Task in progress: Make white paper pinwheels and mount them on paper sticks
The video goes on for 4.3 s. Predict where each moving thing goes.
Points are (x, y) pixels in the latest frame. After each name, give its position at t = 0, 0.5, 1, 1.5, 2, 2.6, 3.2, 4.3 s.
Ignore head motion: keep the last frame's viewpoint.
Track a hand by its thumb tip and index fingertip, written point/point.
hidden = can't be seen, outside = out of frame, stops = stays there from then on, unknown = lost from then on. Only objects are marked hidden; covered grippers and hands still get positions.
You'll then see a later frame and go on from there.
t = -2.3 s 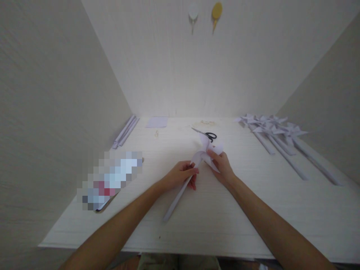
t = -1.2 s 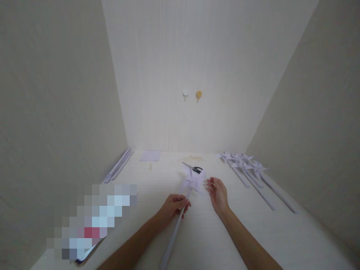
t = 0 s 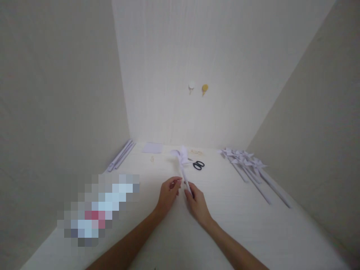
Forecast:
white paper pinwheel on a stick: (185, 176) (234, 177) (242, 179) (241, 176) (241, 176) (240, 175) stops
left hand: (182, 181)/(183, 180) (182, 186)/(183, 185) (182, 188)/(184, 187) (182, 188)/(184, 188) (182, 188)/(182, 192) (181, 188)/(182, 191) (183, 191)/(183, 193) (183, 188)/(186, 192)
right hand: (187, 189)/(182, 183) (234, 187)/(230, 180) (247, 190)/(243, 188) (245, 185)/(243, 186) (245, 185)/(243, 184) (245, 182)/(243, 182) unknown

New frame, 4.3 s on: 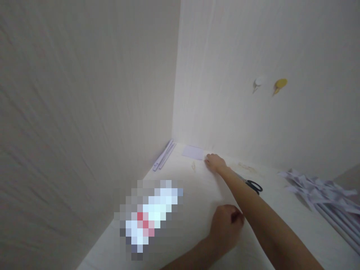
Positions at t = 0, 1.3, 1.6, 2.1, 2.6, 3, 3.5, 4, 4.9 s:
square sheet of white paper: (193, 152) (194, 153) (193, 153) (194, 152) (195, 150) (201, 146) (238, 168) (263, 232) (249, 227)
left hand: (238, 217)/(243, 226) (236, 214)/(243, 218) (236, 215)/(243, 217) (240, 212)/(245, 214) (241, 217)/(246, 221) (240, 216)/(243, 222) (239, 209)/(240, 214) unknown
right hand: (206, 162)/(206, 158) (201, 160)/(202, 159) (200, 160)/(201, 158) (203, 158)/(203, 160) (205, 151)/(205, 154) (211, 144)/(212, 146) (261, 174)/(257, 176) (295, 245)/(282, 238) (271, 231)/(261, 209)

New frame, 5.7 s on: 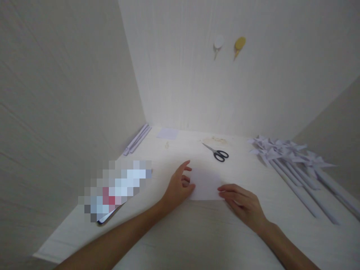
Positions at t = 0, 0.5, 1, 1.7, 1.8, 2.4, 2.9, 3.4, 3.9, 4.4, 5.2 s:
square sheet of white paper: (205, 184) (206, 193) (207, 198) (214, 208) (213, 203) (213, 190) (207, 187) (205, 188) (212, 193) (217, 203) (221, 210)
left hand: (193, 185)/(190, 163) (196, 194)/(202, 187) (202, 222)/(212, 199) (207, 236)/(213, 211) (207, 232)/(213, 209) (202, 187)/(195, 177) (191, 180)/(188, 173) (188, 182)/(191, 171) (198, 201)/(208, 194) (205, 216)/(212, 208) (207, 221)/(216, 218)
right hand: (225, 198)/(218, 198) (224, 204)/(218, 204) (224, 200)/(220, 200) (217, 196)/(213, 188) (220, 192)/(218, 184) (225, 182)/(228, 171) (220, 191)/(217, 192) (224, 203)/(215, 195) (229, 206)/(226, 206) (225, 204)/(223, 205) (219, 197)/(217, 195)

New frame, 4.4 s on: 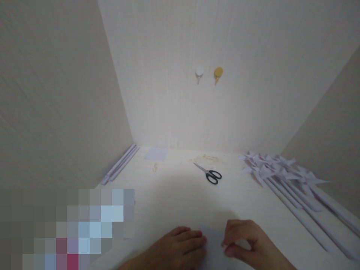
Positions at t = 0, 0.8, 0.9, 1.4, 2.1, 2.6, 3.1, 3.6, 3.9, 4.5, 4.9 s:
square sheet of white paper: (213, 248) (219, 258) (218, 258) (218, 262) (218, 263) (218, 263) (217, 263) (217, 264) (218, 268) (223, 260) (221, 258)
left hand: outside/(208, 255) outside outside outside outside outside outside (195, 268)/(214, 254) outside/(219, 261) outside/(219, 262) outside/(220, 262)
right hand: (222, 250)/(221, 251) (216, 236)/(214, 232) (216, 235)/(214, 231) (216, 237)/(213, 232) (215, 235)/(214, 231) (214, 234)/(214, 231) (214, 234)/(214, 232) (214, 234)/(213, 232) (216, 233)/(214, 232) outside/(214, 258) outside/(235, 247)

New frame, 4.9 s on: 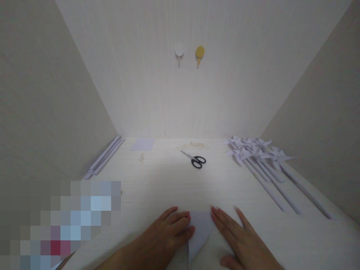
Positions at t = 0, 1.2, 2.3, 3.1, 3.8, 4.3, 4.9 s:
square sheet of white paper: (199, 228) (199, 231) (200, 235) (199, 229) (184, 219) (181, 215) (175, 222)
left hand: (182, 242)/(197, 231) (181, 241)/(196, 232) outside outside outside/(203, 265) outside/(201, 260) (170, 226)/(173, 207)
right hand: (221, 257)/(211, 218) (215, 259)/(205, 228) (215, 265)/(205, 231) (224, 228)/(216, 208) (194, 218)/(190, 197) (191, 227)/(185, 199) (189, 232)/(181, 206)

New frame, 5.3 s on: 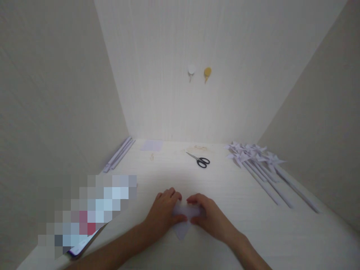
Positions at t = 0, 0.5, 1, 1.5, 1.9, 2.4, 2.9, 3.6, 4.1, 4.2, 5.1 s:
square sheet of white paper: (184, 218) (183, 221) (188, 207) (188, 197) (182, 195) (182, 192) (183, 193) (190, 193) (195, 197) (197, 197) (187, 198)
left hand: (185, 218)/(182, 202) (187, 218)/(181, 207) (181, 196)/(180, 201) (177, 184)/(177, 183) (169, 180)/(165, 191) (168, 179)/(167, 187) (171, 180)/(170, 188) (179, 187)/(177, 197) (186, 199)/(183, 210) (189, 202)/(185, 216) (184, 193)/(184, 204)
right hand: (196, 218)/(188, 203) (190, 214)/(185, 205) (194, 197)/(195, 202) (198, 192)/(199, 197) (204, 189)/(207, 196) (202, 192)/(201, 185) (200, 194)/(199, 187) (200, 189)/(202, 198) (206, 185)/(202, 188) (202, 187)/(199, 190) (198, 195)/(190, 192)

